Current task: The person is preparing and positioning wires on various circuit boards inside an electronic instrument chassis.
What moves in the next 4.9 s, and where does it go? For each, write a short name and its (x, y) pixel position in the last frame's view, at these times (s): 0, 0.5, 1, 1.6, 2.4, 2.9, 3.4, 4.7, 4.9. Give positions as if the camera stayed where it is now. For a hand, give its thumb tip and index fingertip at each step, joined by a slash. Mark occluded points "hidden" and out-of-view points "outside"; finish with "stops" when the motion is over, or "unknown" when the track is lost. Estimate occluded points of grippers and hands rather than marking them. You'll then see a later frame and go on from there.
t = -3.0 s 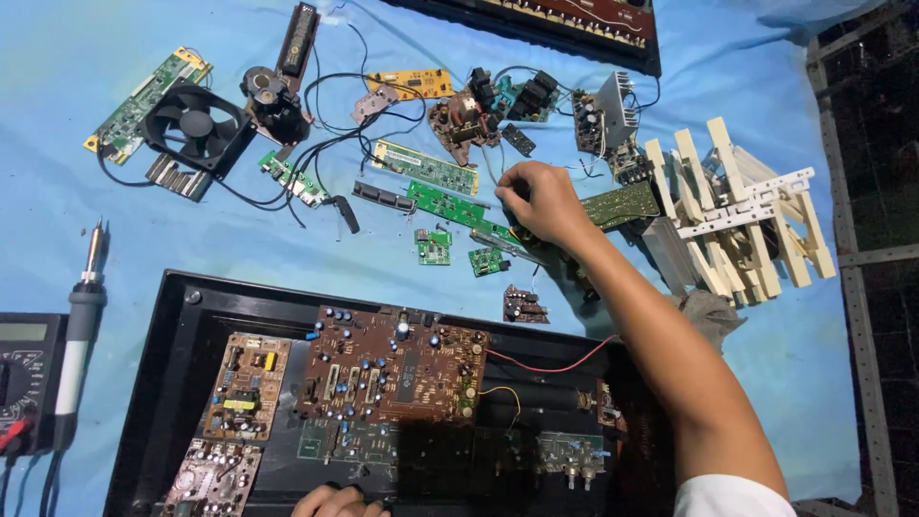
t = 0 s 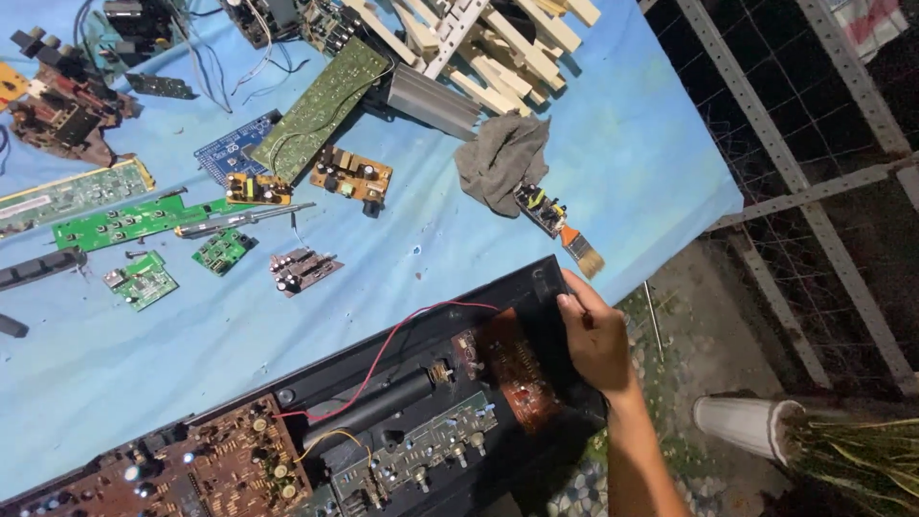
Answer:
black instrument chassis with circuit boards: (273, 481) (246, 496) (250, 506) outside outside stops
right hand: (567, 299)/(558, 271) (554, 283)/(547, 253) (519, 266)/(523, 224) (235, 293)/(209, 286) (240, 277)/(234, 273) (243, 203)/(217, 181) (245, 193)/(237, 178) (291, 108)/(280, 106) (300, 38)/(296, 29)

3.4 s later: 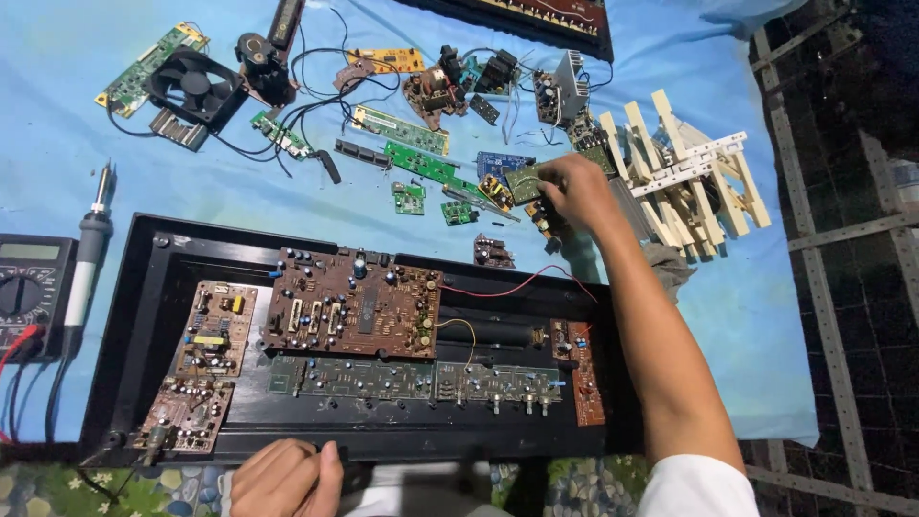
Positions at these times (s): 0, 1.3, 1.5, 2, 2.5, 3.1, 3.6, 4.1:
long grey wire: hidden hidden hidden (831, 91) (797, 238) (748, 447) (494, 400) (422, 437)
left hand: (327, 443)/(326, 476) (317, 444)/(317, 475) (319, 446)/(319, 474) (319, 447)/(320, 477) (376, 444)/(358, 403) (477, 511)/outside (433, 475)/(441, 490) outside
right hand: (543, 184)/(543, 175) (608, 156)/(603, 152) (660, 125)/(661, 121) (913, 85)/(909, 82) (831, 281)/(852, 267) (725, 451)/(741, 436) (465, 491)/(468, 427) outside

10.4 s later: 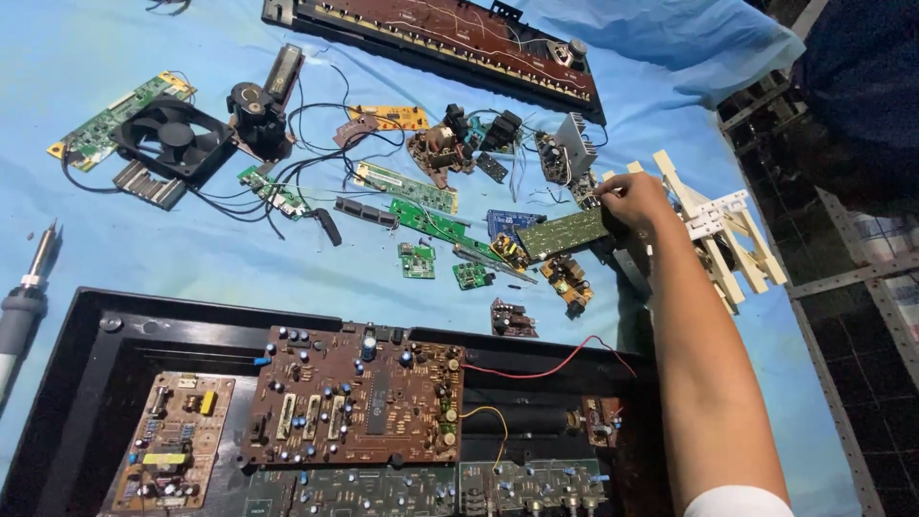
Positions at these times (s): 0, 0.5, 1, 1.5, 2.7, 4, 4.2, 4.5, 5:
right hand: (605, 199)/(597, 193) (602, 203)/(598, 200) (627, 180)/(628, 176) (705, 323)/(706, 308) outside outside outside outside outside

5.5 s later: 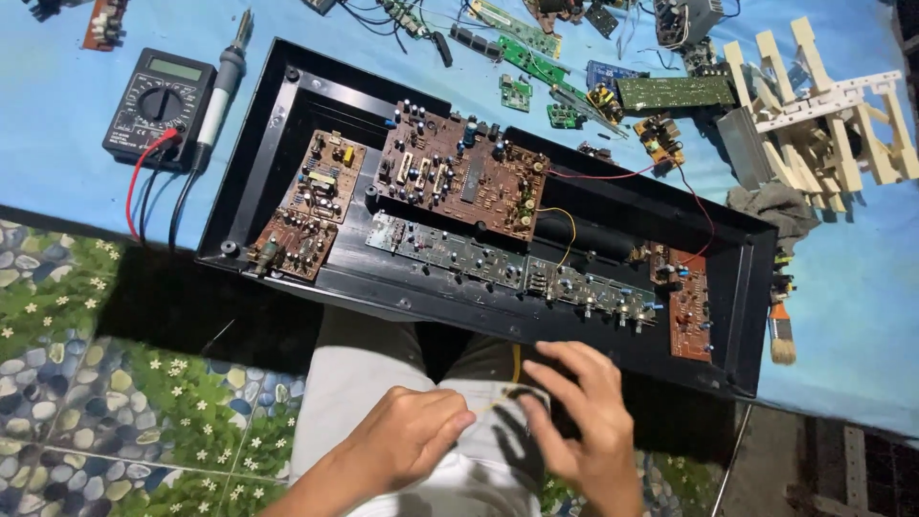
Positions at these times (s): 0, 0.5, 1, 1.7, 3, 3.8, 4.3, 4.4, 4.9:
short yellow wire: (514, 371) (495, 418) (535, 332) (506, 343) (495, 264) (493, 262) stops
left hand: (465, 415)/(445, 435) (459, 411)/(440, 432) (458, 364)/(467, 337) (485, 347)/(494, 341) (479, 302)/(465, 260) (479, 301)/(463, 267) stops
right hand: (525, 405)/(526, 373) (532, 419)/(530, 409) (555, 346)/(557, 337) (516, 356)/(517, 344) (509, 262)/(508, 265) (507, 265)/(508, 268) (503, 265)/(501, 262) (502, 264)/(500, 263) (498, 258)/(501, 260)

